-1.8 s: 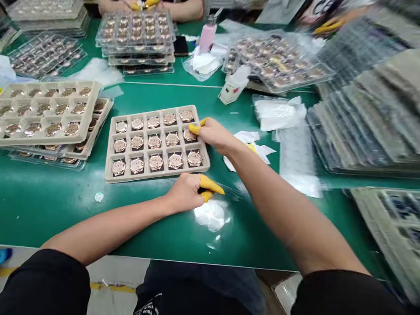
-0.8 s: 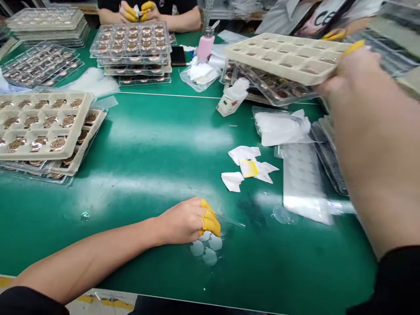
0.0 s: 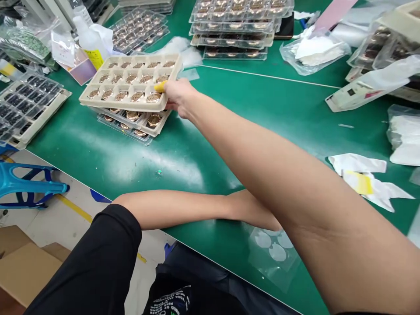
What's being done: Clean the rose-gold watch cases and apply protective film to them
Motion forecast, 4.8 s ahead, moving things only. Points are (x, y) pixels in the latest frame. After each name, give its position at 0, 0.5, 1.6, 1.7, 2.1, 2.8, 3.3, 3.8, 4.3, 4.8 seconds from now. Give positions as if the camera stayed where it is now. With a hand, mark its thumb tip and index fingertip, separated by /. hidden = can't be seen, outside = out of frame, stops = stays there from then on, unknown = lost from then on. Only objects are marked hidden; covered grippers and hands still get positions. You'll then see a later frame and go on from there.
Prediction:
beige tray of watch cases: (131, 81) (264, 119) (260, 123) (249, 125) (241, 122) (260, 122) (256, 136) stops
rose-gold watch case: (113, 65) (224, 87) (264, 85) (263, 88) (269, 89) (297, 155) (286, 178) (324, 186) (283, 204) (278, 196)
rose-gold watch case: (126, 65) (248, 89) (281, 98) (274, 103) (270, 105) (274, 150) (276, 167) stops
rose-gold watch case: (139, 64) (273, 91) (287, 111) (275, 118) (268, 121) (251, 144) (251, 158) stops
metal tweezers: (312, 223) (309, 232) (314, 249) (313, 250) (312, 248) (312, 250) (326, 236) (317, 208) (317, 210) (317, 213)
left hand: (286, 224)/(280, 225) (276, 222)/(290, 242) (283, 250)/(287, 255) (282, 252)/(287, 256) (289, 255)/(291, 257) (290, 256)/(292, 261) (303, 242)/(306, 244) (310, 220)/(304, 208) (301, 228)/(305, 194) (306, 219)/(299, 190)
right hand: (160, 60)/(155, 74) (318, 151)/(316, 132) (245, 175)/(247, 178) (249, 179)/(249, 180) (263, 166)/(274, 170) (288, 168)/(286, 166) (300, 178)/(300, 173) (339, 187)/(343, 170) (332, 207)/(314, 200) (326, 196)/(321, 188)

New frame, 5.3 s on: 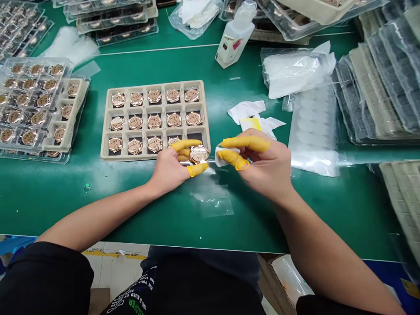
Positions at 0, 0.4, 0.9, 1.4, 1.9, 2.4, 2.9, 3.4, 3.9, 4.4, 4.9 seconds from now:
rose-gold watch case: (199, 154) (201, 166) (202, 165) (206, 169) (211, 180) (211, 179) (204, 162) stops
small white wiping cloth: (223, 156) (220, 170) (219, 173) (232, 140) stops
white wiping cloth: (270, 126) (270, 126) (270, 126) (270, 126) (270, 126) (270, 126) (270, 126) (270, 126) (270, 126) (265, 129) (258, 132)
yellow and white scraper: (251, 124) (251, 124) (251, 124) (251, 124) (251, 124) (251, 124) (251, 124) (251, 124) (251, 124) (251, 124) (267, 125)
metal tweezers: (211, 163) hidden hidden hidden hidden hidden (214, 152) (215, 153) (214, 153) (219, 155) (218, 157)
left hand: (207, 171)/(202, 146) (208, 179)/(208, 155) (208, 179)/(208, 155) (210, 183)/(212, 159) (211, 188)/(219, 174) (211, 190)/(219, 170) (210, 179)/(208, 153) stops
right hand: (218, 152)/(218, 150) (207, 164)/(202, 164) (201, 166)/(198, 166) (221, 161)/(216, 146) (221, 165)/(221, 163) (224, 153)/(223, 151) (214, 164)/(215, 164) (209, 165)/(211, 164) (209, 163)/(211, 165) (248, 123)/(255, 122) (256, 128)/(260, 125)

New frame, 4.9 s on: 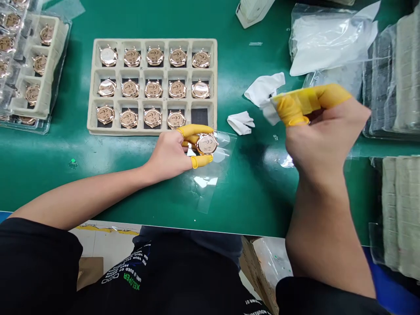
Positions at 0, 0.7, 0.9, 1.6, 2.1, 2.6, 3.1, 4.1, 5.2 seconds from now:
rose-gold watch case: (206, 144) (205, 146) (205, 149) (205, 144) (208, 153) (198, 121) stops
rose-gold watch case: (176, 120) (176, 120) (176, 120) (176, 120) (176, 120) (176, 120) (197, 106) (207, 149) (205, 149)
white wiping cloth: (270, 112) hidden hidden (227, 147) (232, 157) (232, 157) (232, 157) (295, 131) (217, 148)
yellow and white scraper: (283, 103) (217, 145) (212, 147) (214, 152) (287, 102) stops
metal tweezers: (223, 137) hidden hidden hidden hidden (218, 172) (221, 163) (228, 145) hidden
left hand: (209, 162)/(214, 134) (211, 163)/(214, 135) (212, 165)/(214, 138) (212, 164)/(213, 135) (210, 165)/(217, 136) (219, 184)/(218, 169) (217, 173)/(217, 159) (211, 167)/(212, 139) (210, 167)/(212, 139)
right hand: (271, 106)/(275, 103) (228, 147)/(224, 139) (214, 152)/(213, 146) (232, 152)/(221, 162) (221, 144)/(222, 121) (186, 118)/(191, 118) (191, 113)/(200, 102) (284, 142)/(290, 138) (227, 149)/(214, 155)

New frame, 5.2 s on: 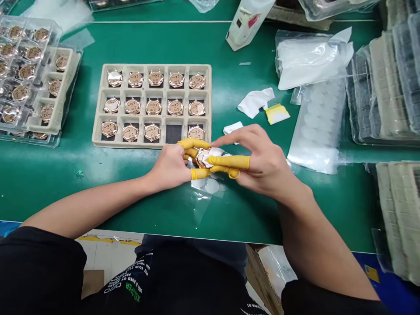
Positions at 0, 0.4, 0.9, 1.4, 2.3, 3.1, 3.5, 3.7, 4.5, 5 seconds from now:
white wiping cloth: (214, 157) (217, 161) (229, 153) (212, 165) (219, 161) (211, 159) (259, 143) stops
left hand: (209, 175)/(210, 149) (208, 175)/(210, 151) (209, 173)/(210, 148) (207, 173)/(210, 148) (209, 175)/(211, 151) (209, 174)/(211, 150) (208, 176)/(216, 155) (206, 176)/(214, 155) (209, 172)/(207, 146) (208, 172)/(208, 145)
right hand: (224, 159)/(212, 164) (209, 158)/(208, 158) (231, 155)/(232, 155) (209, 155)/(208, 153) (211, 157)/(210, 158) (208, 154)/(209, 153) (228, 153)/(226, 137) (227, 155)/(225, 144) (238, 154)/(239, 157) (203, 159)/(207, 156)

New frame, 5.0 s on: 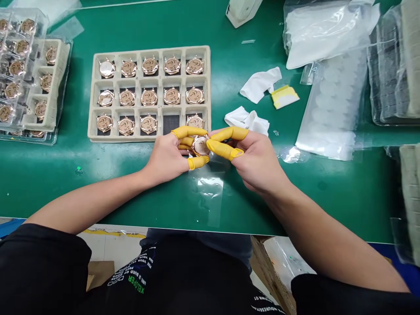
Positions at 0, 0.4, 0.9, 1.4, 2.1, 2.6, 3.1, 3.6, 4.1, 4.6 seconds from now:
rose-gold watch case: (201, 146) (200, 146) (201, 146) (202, 145) (202, 145) (203, 145) (202, 146) (202, 145) (203, 144) (220, 119)
yellow and white scraper: (285, 97) (285, 97) (285, 97) (285, 97) (248, 125) (228, 144) (214, 149) (221, 142) (241, 143) (224, 143)
metal tweezers: hidden hidden hidden (220, 143) (220, 144) (215, 154) (216, 152) (217, 151) (219, 152) (218, 162)
left hand: (208, 164)/(207, 135) (207, 163)/(208, 136) (208, 163)/(208, 135) (207, 163)/(207, 136) (208, 163)/(207, 136) (207, 163)/(208, 135) (207, 164)/(208, 137) (208, 163)/(208, 135) (208, 164)/(208, 136) (214, 169)/(213, 153)
right hand: (201, 149)/(207, 147) (201, 148)/(206, 146) (203, 146)/(204, 142) (299, 76)/(321, 70) (250, 127)/(264, 118) (210, 160)/(227, 145) (216, 156)/(209, 150) (225, 146)/(212, 145) (226, 152)/(219, 138) (219, 117)/(218, 108)

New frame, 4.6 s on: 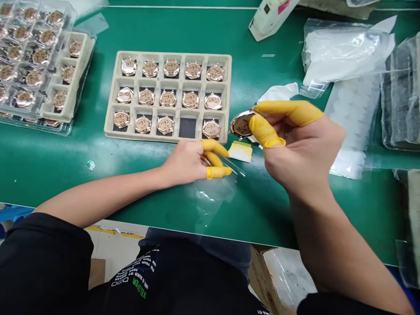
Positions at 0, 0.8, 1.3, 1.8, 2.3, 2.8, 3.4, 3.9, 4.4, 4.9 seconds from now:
rose-gold watch case: (243, 124) (187, 126) stops
rose-gold watch case: (165, 125) (165, 125) (213, 119) (222, 156) (218, 149) (218, 149) (220, 153) (223, 156) (224, 160) (218, 146)
small white wiping cloth: (253, 125) (253, 125) (253, 125) (253, 125) (251, 135) (247, 144) (235, 155) (255, 142) (255, 135) (254, 127)
white wiping cloth: (273, 131) (273, 131) (273, 131) (273, 131) hidden hidden hidden (287, 132) stops
metal tweezers: (233, 167) (234, 185) (235, 170) (235, 161) (236, 152) hidden hidden (239, 155) hidden hidden
left hand: (228, 174)/(227, 157) (231, 196)/(227, 187) (231, 176)/(228, 164) (225, 175)/(226, 146) (223, 168)/(223, 141) (224, 168)/(223, 141) (224, 170)/(224, 142) (225, 172)/(229, 147) (225, 177)/(232, 152) (226, 164)/(221, 135)
right hand: (243, 122)/(242, 114) (179, 123)/(180, 121) (194, 125)/(206, 102) (219, 155)/(218, 140) (240, 132)/(240, 133) (222, 145)/(222, 146) (220, 142)/(222, 144) (255, 133)/(253, 116) (237, 142)/(236, 142) (238, 143)/(237, 141)

